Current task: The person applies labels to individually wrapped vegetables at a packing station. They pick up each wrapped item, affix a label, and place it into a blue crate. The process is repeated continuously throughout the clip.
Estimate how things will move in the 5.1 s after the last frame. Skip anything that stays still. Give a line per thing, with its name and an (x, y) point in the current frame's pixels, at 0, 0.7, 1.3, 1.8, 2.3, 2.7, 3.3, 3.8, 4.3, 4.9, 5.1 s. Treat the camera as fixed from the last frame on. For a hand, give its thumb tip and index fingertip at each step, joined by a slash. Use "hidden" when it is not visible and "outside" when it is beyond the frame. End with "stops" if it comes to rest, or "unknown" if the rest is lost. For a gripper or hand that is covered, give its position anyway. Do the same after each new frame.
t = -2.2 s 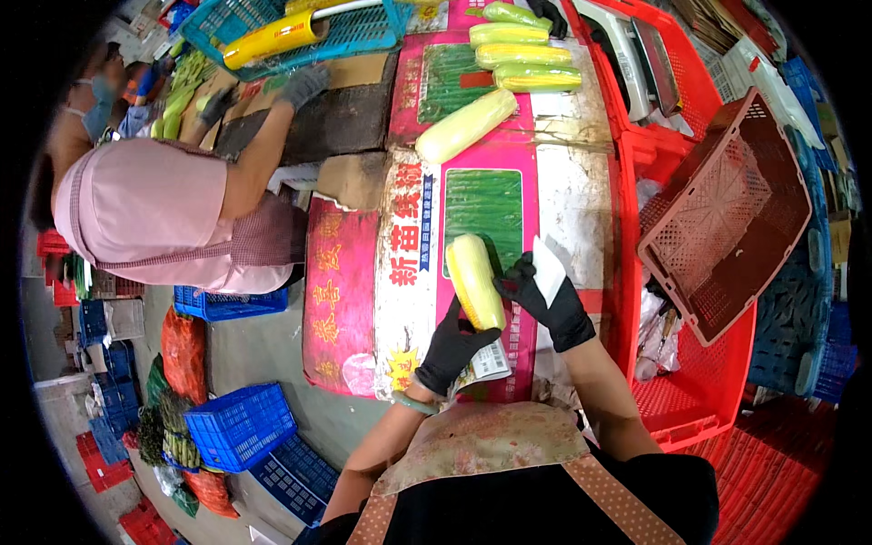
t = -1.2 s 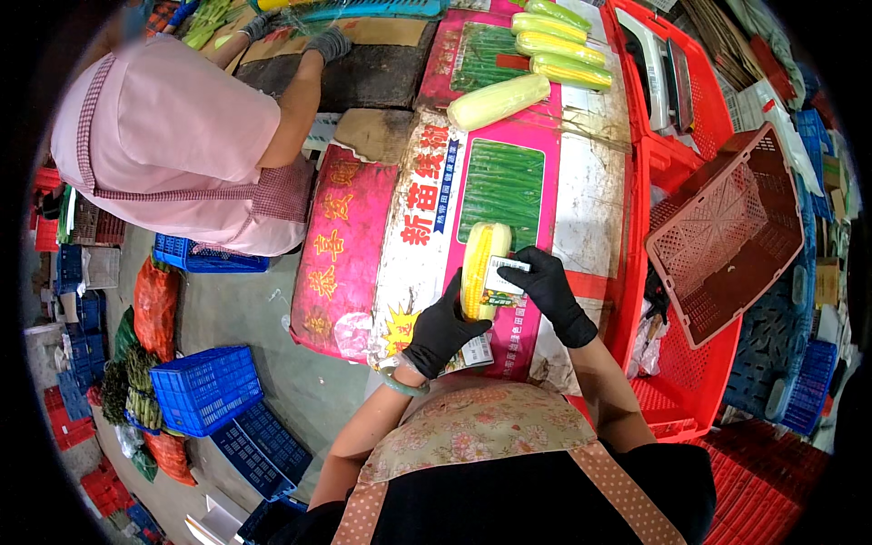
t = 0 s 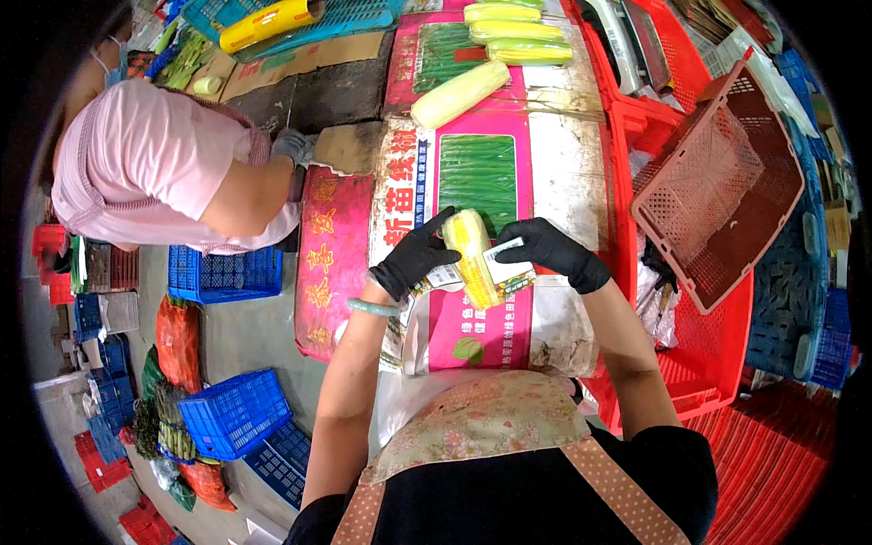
wrapped corn cob: (471, 256) (471, 258) (471, 257) (472, 257) (456, 275) (298, 489) outside outside outside outside outside
strip of barcode labels: (439, 278) (437, 279) (438, 280) (436, 278) (426, 301) (328, 487) outside outside stops
barcode label: (510, 266) (498, 251) (497, 250) (486, 250) (379, 389) (303, 484) outside outside outside outside outside
left hand: (462, 258)/(453, 208) (459, 260)/(453, 213) (457, 260)/(450, 214) (455, 259)/(451, 214) (444, 277)/(437, 236) (302, 467)/(289, 441) outside outside outside outside outside
right hand: (499, 259)/(496, 252) (486, 243)/(486, 236) (482, 243)/(487, 235) (513, 223)/(520, 205) (452, 258)/(461, 223) (326, 482)/(270, 445) outside outside outside outside outside

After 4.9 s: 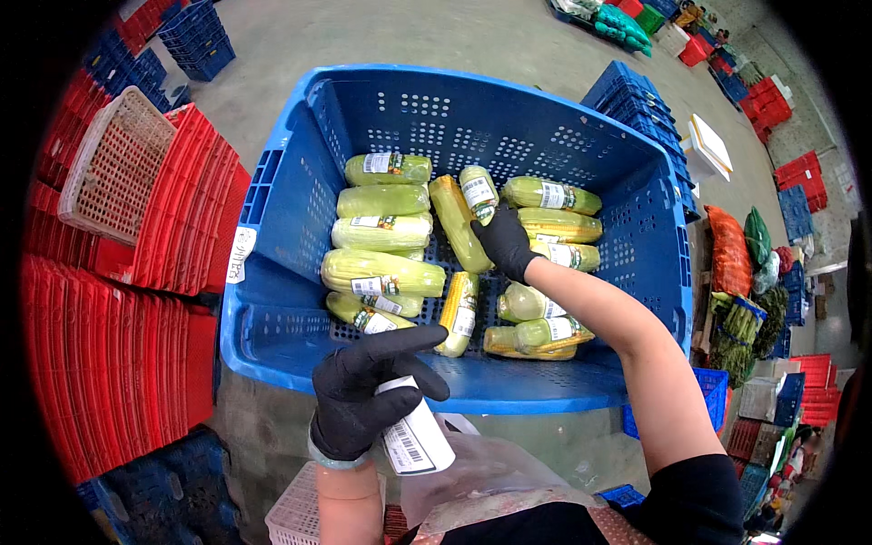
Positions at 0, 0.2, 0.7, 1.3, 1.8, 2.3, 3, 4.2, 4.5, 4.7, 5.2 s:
strip of barcode labels: (413, 429) (419, 432) (647, 497) outside outside outside outside outside stops
left hand: (423, 399)/(422, 329) (424, 385)/(425, 322) (673, 491)/(694, 460) outside outside outside outside outside stops
right hand: (474, 228)/(501, 206) (485, 248)/(512, 225) (655, 499)/(660, 495) outside outside outside outside outside outside stops

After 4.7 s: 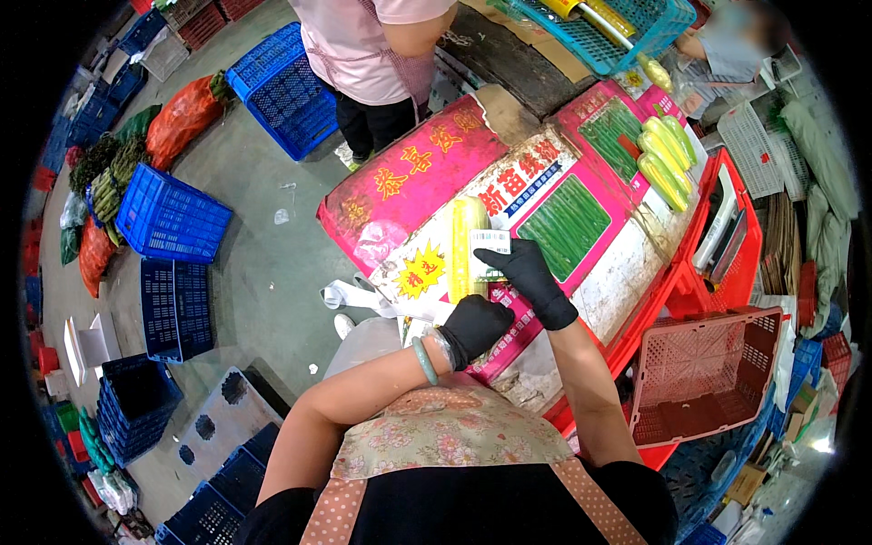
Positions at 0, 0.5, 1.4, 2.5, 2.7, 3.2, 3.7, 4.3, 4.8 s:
wrapped corn cob: (469, 251) (468, 251) (462, 251) (147, 457) outside outside outside stops
strip of barcode labels: (416, 328) (415, 329) (410, 310) (247, 489) outside outside outside outside outside
barcode label: (490, 255) (489, 256) (470, 255) hidden hidden outside outside outside outside
left hand: (504, 326)/(498, 324) (504, 325)/(499, 323) (496, 329)/(493, 324) (258, 504)/(243, 476) outside outside outside outside outside
right hand: (480, 255)/(480, 245) (479, 255)/(479, 250) (483, 242)/(481, 250) (134, 463)/(143, 450) outside outside outside outside outside

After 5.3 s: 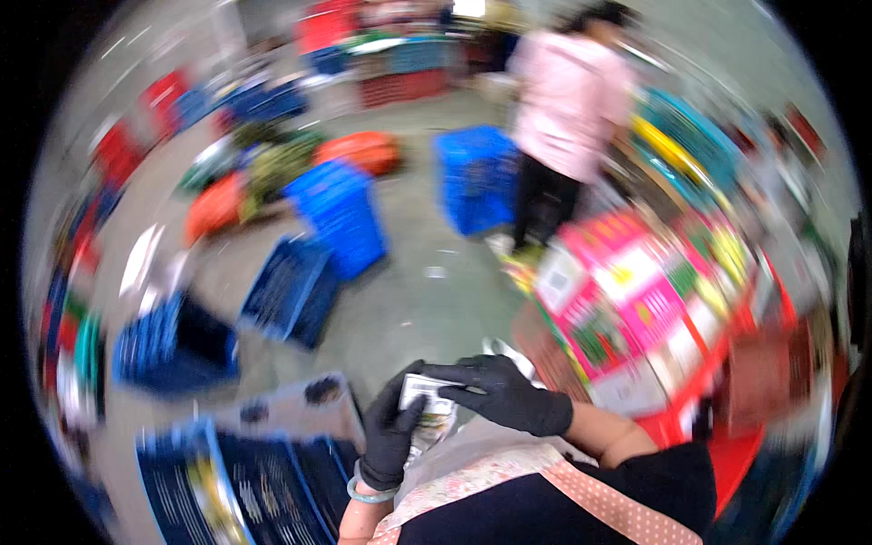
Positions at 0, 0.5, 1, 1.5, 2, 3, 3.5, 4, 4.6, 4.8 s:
wrapped corn cob: (712, 311) (712, 311) (712, 311) (668, 327) (619, 312) (621, 310) (626, 307) (633, 307) (632, 300) (637, 298)
strip of barcode labels: (429, 405) (609, 306) (638, 273) (638, 265) (642, 289) (642, 327) (643, 326) (643, 325) (634, 321) (604, 299)
left hand: (430, 402)/(423, 374) (610, 303)/(609, 297) (637, 272)/(638, 270) (639, 266)/(638, 264) (645, 290)/(643, 292) (641, 330)/(643, 322) (642, 329)/(645, 321) (642, 327)/(646, 320) (634, 325)/(637, 317) (632, 329)/(633, 323)
right hand: (451, 398)/(431, 368) (627, 313)/(630, 308) (678, 282)/(689, 270) (686, 302)/(683, 311) (663, 296)/(659, 298) (654, 289)/(648, 291) (654, 288)/(649, 290) (658, 298)/(653, 301) (659, 292)/(667, 284) (637, 296)/(660, 285)

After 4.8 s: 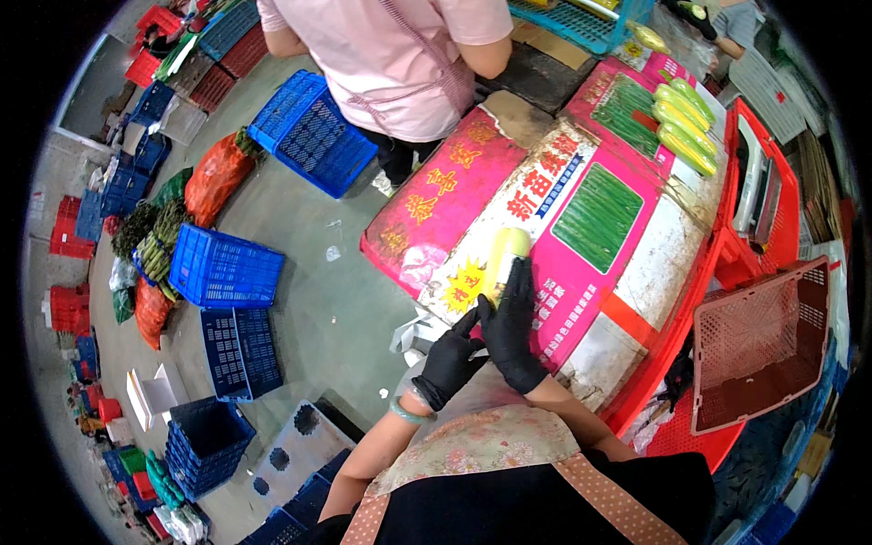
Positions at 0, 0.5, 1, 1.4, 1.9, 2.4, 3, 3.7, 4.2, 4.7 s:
wrapped corn cob: (504, 270) (489, 271) outside outside outside outside hidden hidden hidden hidden
wrapped corn cob: hidden hidden hidden hidden hidden hidden hidden (704, 237) (665, 195) (521, 265)
strip of barcode labels: (425, 334) (396, 404) outside outside outside outside (274, 505) (464, 335) (438, 260) (484, 293)
left hand: (484, 359)/(486, 346) (396, 409)/(394, 399) outside outside outside outside (266, 495)/(266, 492) (461, 351)/(464, 328) (444, 285)/(445, 266) (485, 298)/(490, 282)
right hand: (484, 298)/(523, 263) (483, 273)/(487, 257) (235, 536)/(231, 515) outside (344, 542)/(345, 544) outside (279, 509)/(287, 499) (488, 319)/(503, 296) (682, 217)/(690, 193) (506, 303)/(536, 285)

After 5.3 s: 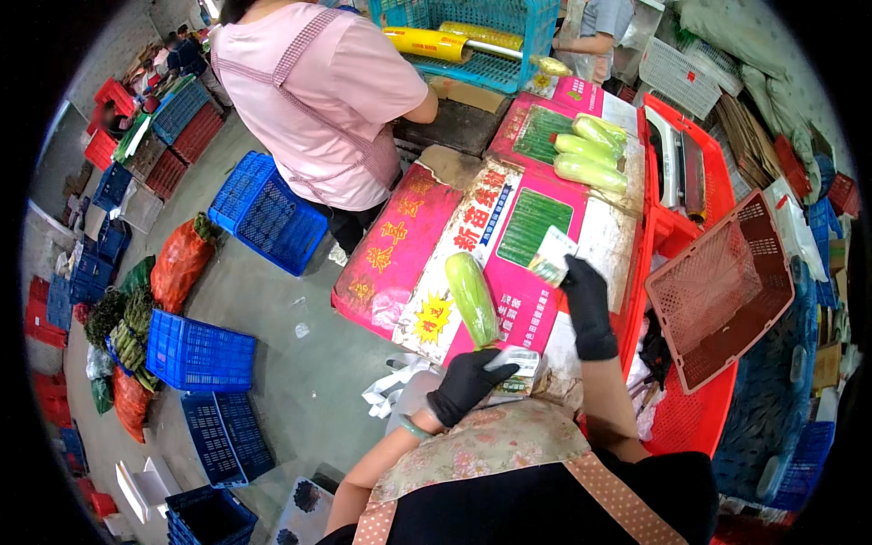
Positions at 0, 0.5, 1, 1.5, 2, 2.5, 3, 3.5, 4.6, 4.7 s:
wrapped corn cob: (471, 298) (446, 300) (415, 304) (409, 305) (409, 305) (410, 305) (410, 308) (412, 292) outside outside
strip of barcode labels: (514, 372) (465, 371) (442, 365) (436, 370) (435, 370) (433, 369) (433, 370) (433, 364) outside outside
barcode label: (552, 256) (490, 289) (466, 291) (440, 303) (437, 301) (433, 302) (424, 302) (422, 288) hidden hidden
left hand: (512, 371)/(510, 357) (460, 374)/(458, 352) (440, 371)/(435, 365) (438, 376)/(421, 335) (436, 377)/(422, 340) (435, 376)/(422, 340) (434, 377)/(416, 334) (445, 369)/(429, 332) outside outside
right hand: (563, 266)/(555, 266) (501, 282)/(496, 285) (473, 288)/(470, 291) (445, 299)/(444, 300) (442, 298)/(441, 300) (435, 300)/(436, 300) (430, 296)/(441, 285) (404, 310)/(423, 283) outside outside

